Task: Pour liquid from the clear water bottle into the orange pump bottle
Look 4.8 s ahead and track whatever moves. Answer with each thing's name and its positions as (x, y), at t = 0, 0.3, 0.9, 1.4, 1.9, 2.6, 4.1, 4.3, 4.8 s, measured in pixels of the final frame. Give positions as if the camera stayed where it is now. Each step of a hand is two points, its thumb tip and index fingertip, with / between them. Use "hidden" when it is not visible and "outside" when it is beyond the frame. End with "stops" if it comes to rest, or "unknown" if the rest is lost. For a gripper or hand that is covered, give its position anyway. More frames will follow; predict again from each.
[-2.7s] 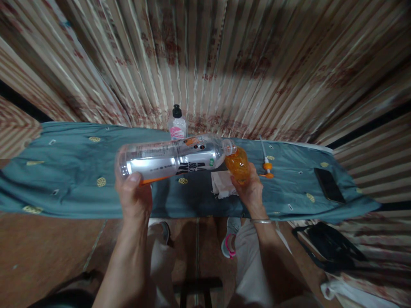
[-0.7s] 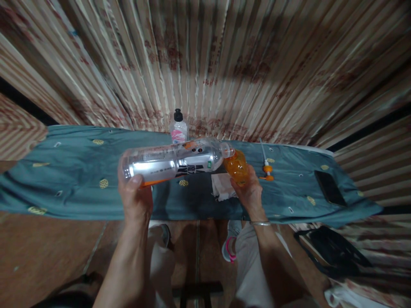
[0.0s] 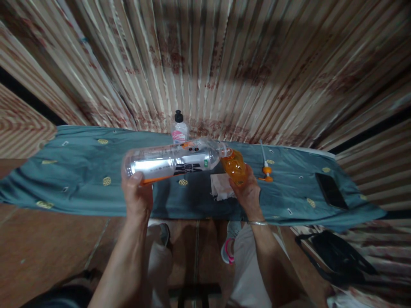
left hand: (142, 173)/(140, 156) (144, 173)/(141, 157) (145, 173)/(135, 155) (146, 174)/(134, 153) (148, 173)/(137, 153) (145, 175)/(140, 158) (145, 175)/(138, 158) (145, 176)/(136, 156) (145, 177)/(131, 154)

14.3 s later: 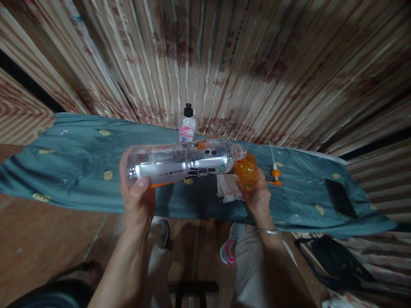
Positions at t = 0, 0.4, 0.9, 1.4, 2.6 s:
left hand: (151, 180)/(133, 150) (153, 182)/(133, 150) (151, 180)/(134, 150) (151, 179)/(134, 150) (145, 173)/(135, 154)

